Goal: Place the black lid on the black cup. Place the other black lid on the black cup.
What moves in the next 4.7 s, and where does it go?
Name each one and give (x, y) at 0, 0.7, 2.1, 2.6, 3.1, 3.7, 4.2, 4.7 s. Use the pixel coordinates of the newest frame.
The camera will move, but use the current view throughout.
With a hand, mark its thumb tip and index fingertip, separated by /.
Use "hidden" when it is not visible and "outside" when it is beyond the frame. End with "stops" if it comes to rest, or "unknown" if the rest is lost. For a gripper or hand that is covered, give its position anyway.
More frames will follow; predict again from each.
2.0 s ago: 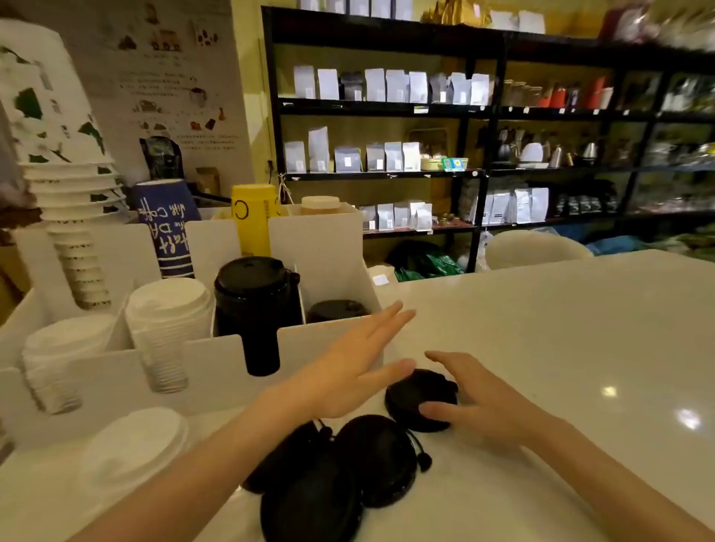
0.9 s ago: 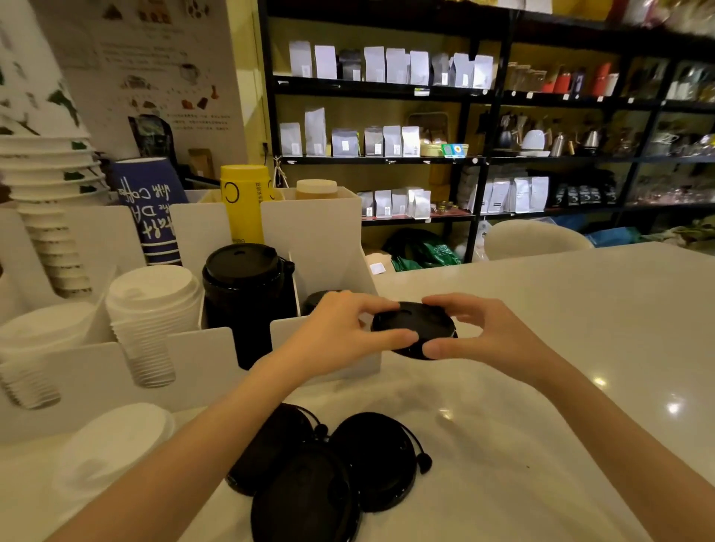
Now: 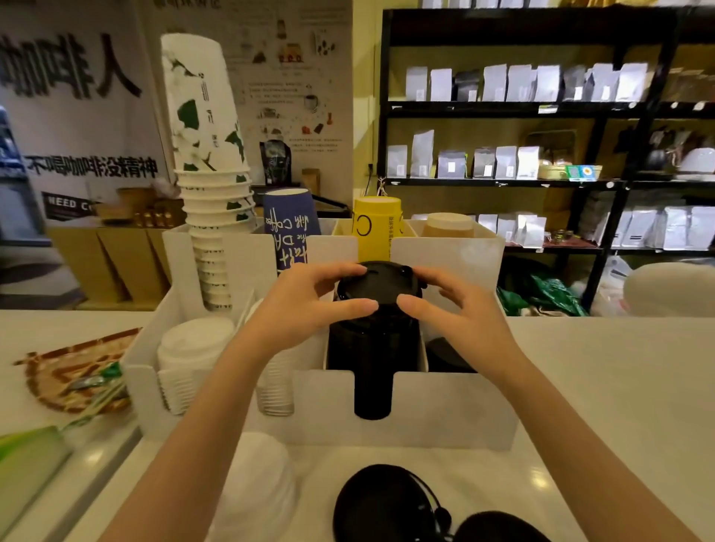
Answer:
black cup lid: (378, 288) (375, 298) (375, 311) (375, 311) (375, 311) hidden hidden hidden
black cup lid: hidden hidden outside (423, 437) (383, 251) (375, 291) (370, 298) (373, 298)
left hand: (377, 305)/(374, 263) (375, 314)/(376, 277) outside (423, 532)/(422, 370) (414, 286)/(382, 215) (391, 315)/(373, 268) (387, 325)/(373, 275) (389, 331)/(375, 280)
right hand: (400, 295)/(404, 259) (392, 317)/(398, 282) outside/(433, 541) (445, 505)/(435, 374) (418, 256)/(426, 216) (402, 301)/(403, 270) (397, 309)/(397, 274) (403, 305)/(413, 255)

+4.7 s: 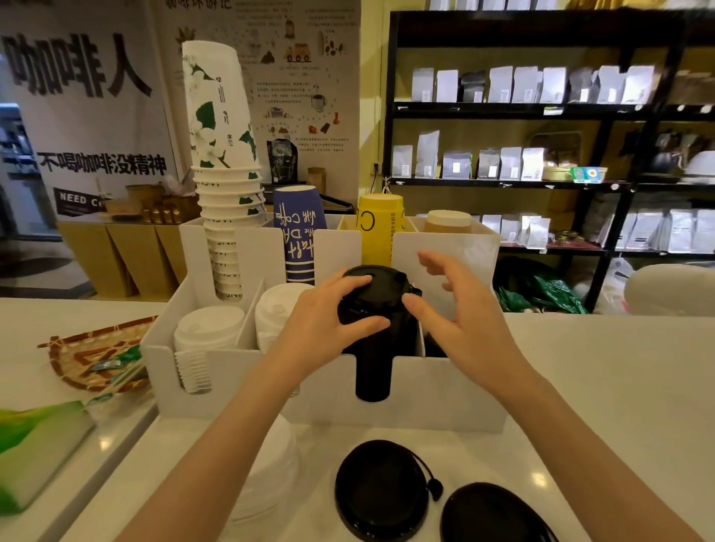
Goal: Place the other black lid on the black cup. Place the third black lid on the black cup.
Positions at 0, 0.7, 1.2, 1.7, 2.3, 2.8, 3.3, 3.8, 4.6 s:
black cup lid: (381, 488) (381, 488) (385, 492) (387, 412) (384, 258) (374, 277) (375, 281) (379, 281) (392, 295)
left hand: (389, 317)/(377, 271) (386, 348)/(355, 282) outside/(386, 436) (408, 464)/(407, 381) (409, 293)/(395, 244) (389, 301)/(384, 261) (389, 308)/(382, 265) (392, 307)/(380, 264) (391, 317)/(364, 265)
right hand: (402, 293)/(412, 247) (394, 534)/(385, 465) (391, 534)/(383, 461) (411, 453)/(394, 380) (411, 285)/(414, 240) (398, 297)/(399, 264) (396, 300)/(399, 260) (406, 294)/(401, 262) outside/(492, 482)

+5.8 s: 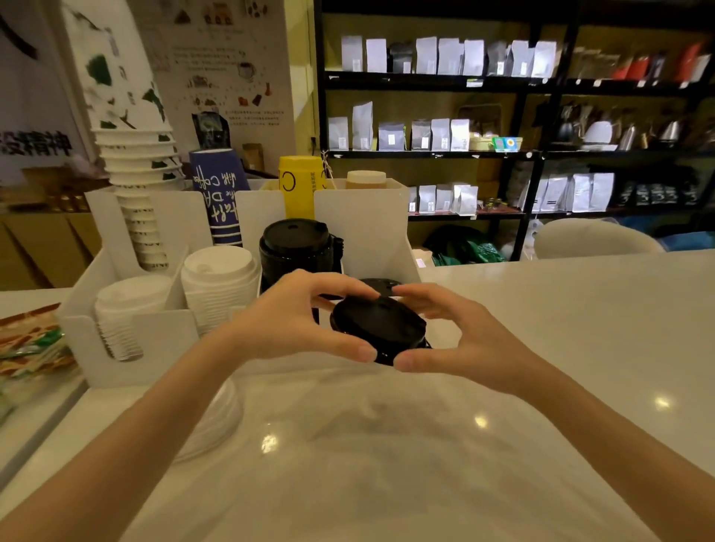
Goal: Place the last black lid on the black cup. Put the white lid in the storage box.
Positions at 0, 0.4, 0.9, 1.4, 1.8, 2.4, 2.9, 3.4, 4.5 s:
black cup lid: (378, 327) (325, 215) (298, 223) (296, 234) (294, 235) (301, 230) (300, 231) (295, 233) (295, 233)
short stack of white lids: (212, 420) (212, 420) (212, 420) (212, 420) (212, 420) (212, 420) (212, 420) (212, 420) (175, 398)
left hand: (378, 356)/(392, 296) (316, 240)/(319, 188) (313, 240)/(295, 199) (305, 251)/(294, 215) (306, 254)/(295, 214) (310, 254)/(274, 208) (313, 257)/(279, 213) (197, 261)/(219, 242) (173, 434)/(164, 360)
right hand: (390, 363)/(384, 288) (331, 232)/(343, 175) (323, 232)/(324, 201) (319, 239)/(320, 213) (319, 242)/(320, 216) (318, 240)/(313, 217) (324, 240)/(317, 219) (227, 324)/(210, 300) (171, 440)/(173, 367)

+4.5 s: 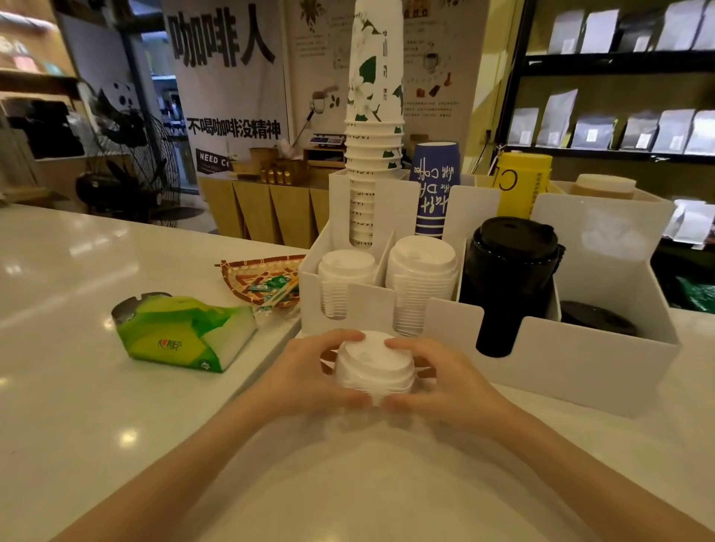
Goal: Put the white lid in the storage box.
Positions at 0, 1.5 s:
short stack of white lids: (374, 365) (349, 256)
left hand: (375, 398)/(371, 329) (342, 273)/(340, 236)
right hand: (376, 403)/(378, 338) (351, 274)/(351, 237)

